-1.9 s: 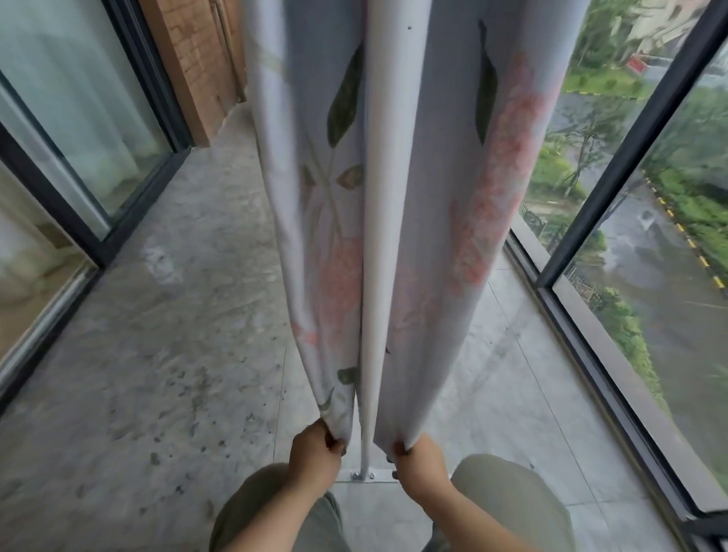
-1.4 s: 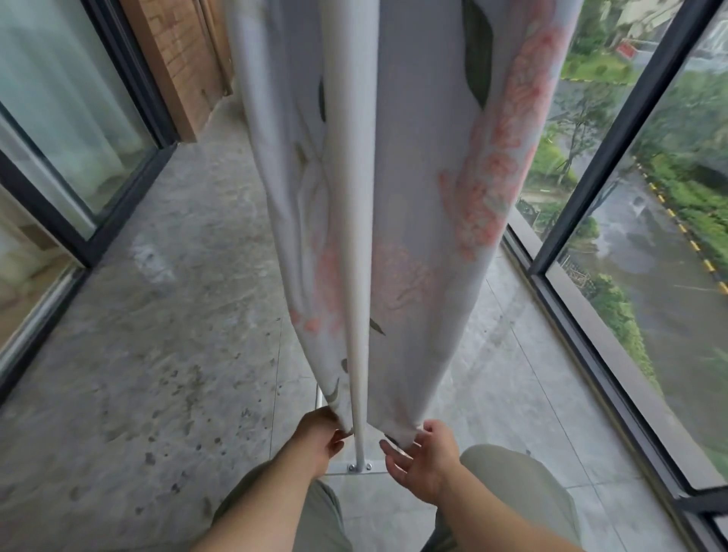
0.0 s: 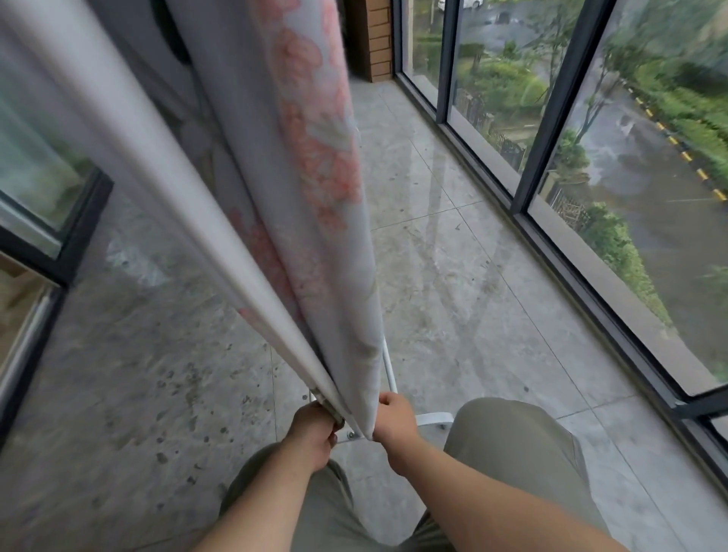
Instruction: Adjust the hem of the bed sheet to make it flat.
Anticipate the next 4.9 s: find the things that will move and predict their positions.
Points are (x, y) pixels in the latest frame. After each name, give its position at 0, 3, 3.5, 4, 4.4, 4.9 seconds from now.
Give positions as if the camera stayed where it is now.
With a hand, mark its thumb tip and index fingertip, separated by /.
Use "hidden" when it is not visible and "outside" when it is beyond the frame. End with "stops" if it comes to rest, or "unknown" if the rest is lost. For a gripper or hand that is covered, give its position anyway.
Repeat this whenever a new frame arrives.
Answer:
floral bed sheet: (301, 182) hidden hidden (387, 127) (367, 120) (367, 120)

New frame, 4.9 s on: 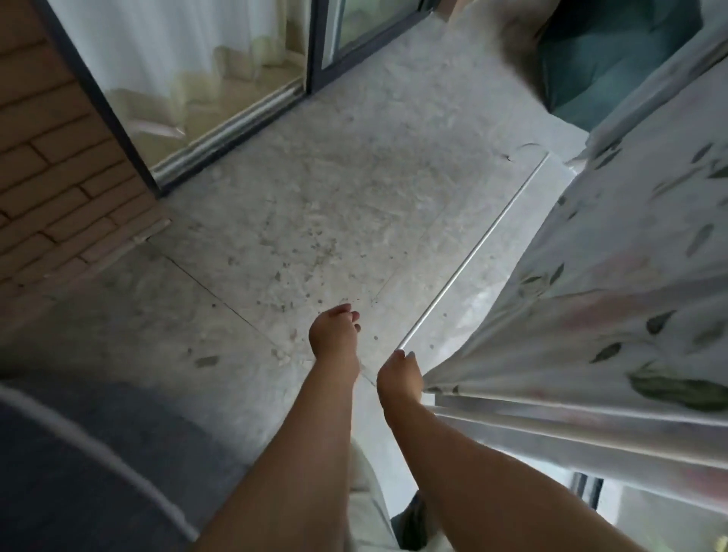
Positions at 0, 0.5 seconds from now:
left hand: (344, 315)/(354, 305) (278, 259)/(289, 265)
right hand: (398, 361)/(400, 357) (386, 291)/(440, 284)

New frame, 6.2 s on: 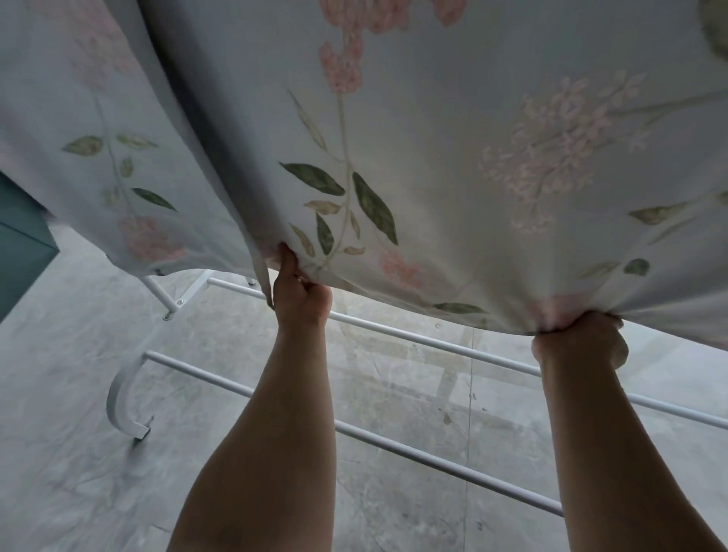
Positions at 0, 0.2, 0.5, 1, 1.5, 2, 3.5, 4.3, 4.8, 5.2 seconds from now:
floral bed sheet: hidden (451, 138) (524, 131) outside outside outside (317, 101) (294, 111) (293, 130) (272, 124)

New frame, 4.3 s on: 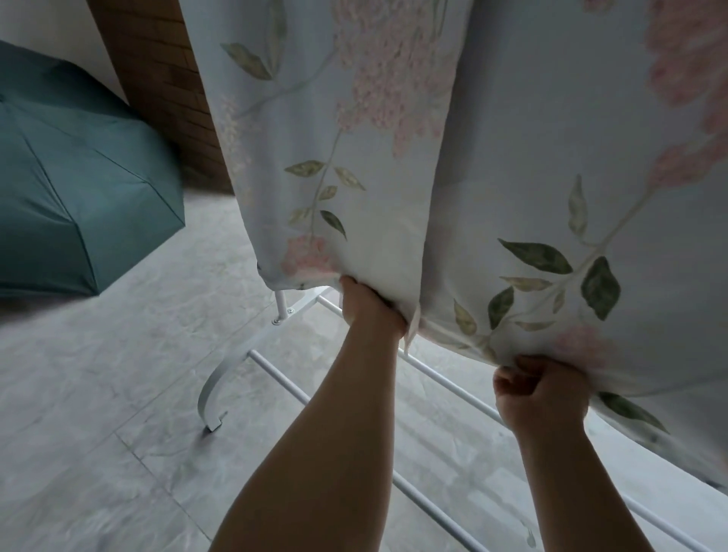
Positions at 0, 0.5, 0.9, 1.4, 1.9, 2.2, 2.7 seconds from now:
floral bed sheet: (512, 182) (496, 196) (478, 186) (457, 173) (455, 189) (441, 192) (437, 199)
left hand: (363, 270)/(378, 259) (364, 267)/(384, 277) unknown
right hand: (517, 374)/(547, 366) (519, 366)/(534, 337) unknown

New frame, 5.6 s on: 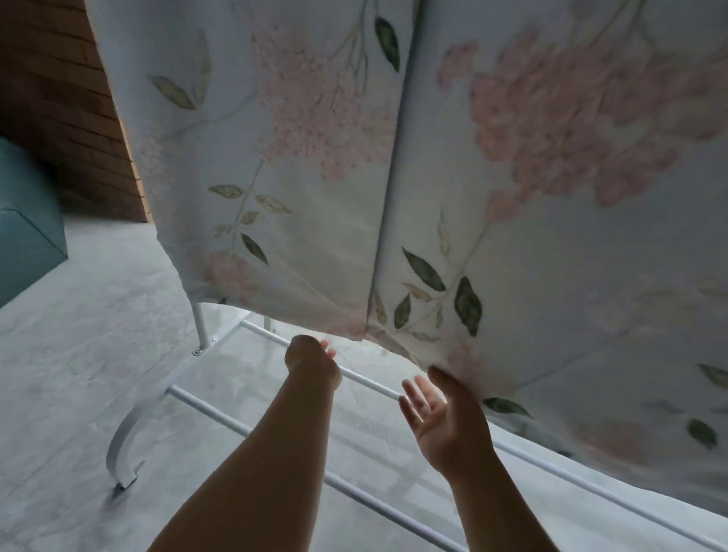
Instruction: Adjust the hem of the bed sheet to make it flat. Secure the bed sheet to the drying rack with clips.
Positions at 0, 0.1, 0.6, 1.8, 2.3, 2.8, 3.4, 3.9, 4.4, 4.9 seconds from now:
floral bed sheet: (478, 205) (490, 214) (711, 235) hidden hidden hidden hidden hidden hidden hidden
left hand: (313, 341)/(319, 339) (362, 354)/(367, 352) (554, 467)/(564, 472) unknown
right hand: (423, 373)/(425, 362) (467, 395)/(466, 380) (690, 492)/(666, 485) unknown

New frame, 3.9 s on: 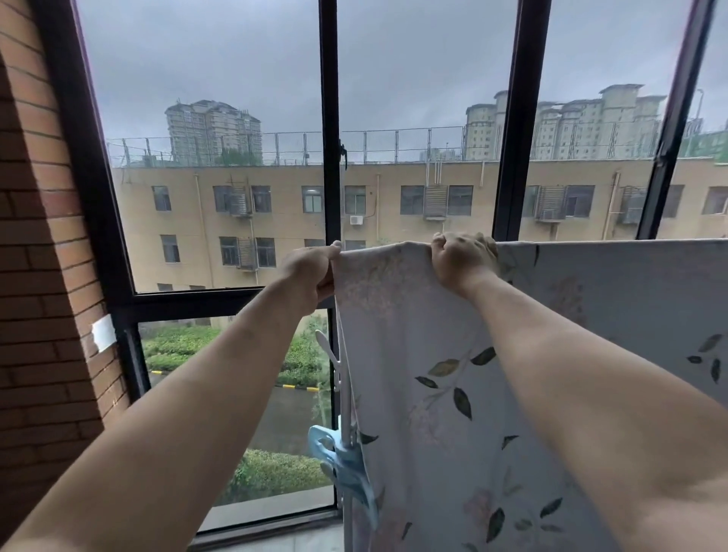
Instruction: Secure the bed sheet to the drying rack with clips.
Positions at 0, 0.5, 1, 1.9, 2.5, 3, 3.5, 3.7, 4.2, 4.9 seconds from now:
floral bed sheet: (523, 415) (516, 413) (504, 423) (497, 365) stops
large light blue clip: (339, 459) (339, 459) (339, 459) (332, 445) (325, 430) (308, 406) (295, 324) (349, 285) (495, 267) (561, 267)
left hand: (342, 245)/(343, 255) (312, 282)/(313, 280) (315, 410)/(323, 406) (317, 411)/(329, 420) (306, 358)/(314, 393) (264, 351)/(275, 380) (220, 252)/(241, 292) (334, 192)/(315, 236) (492, 221)/(479, 202) (554, 237)/(536, 222)
right hand: (444, 232)/(445, 247) (449, 234)/(451, 243) (393, 240)/(398, 242) (330, 452)/(339, 443) (321, 372)/(333, 386) (342, 358)/(353, 380) (347, 323)/(353, 343) (366, 289)/(357, 305) (483, 242)/(443, 261) (593, 192)/(537, 235)

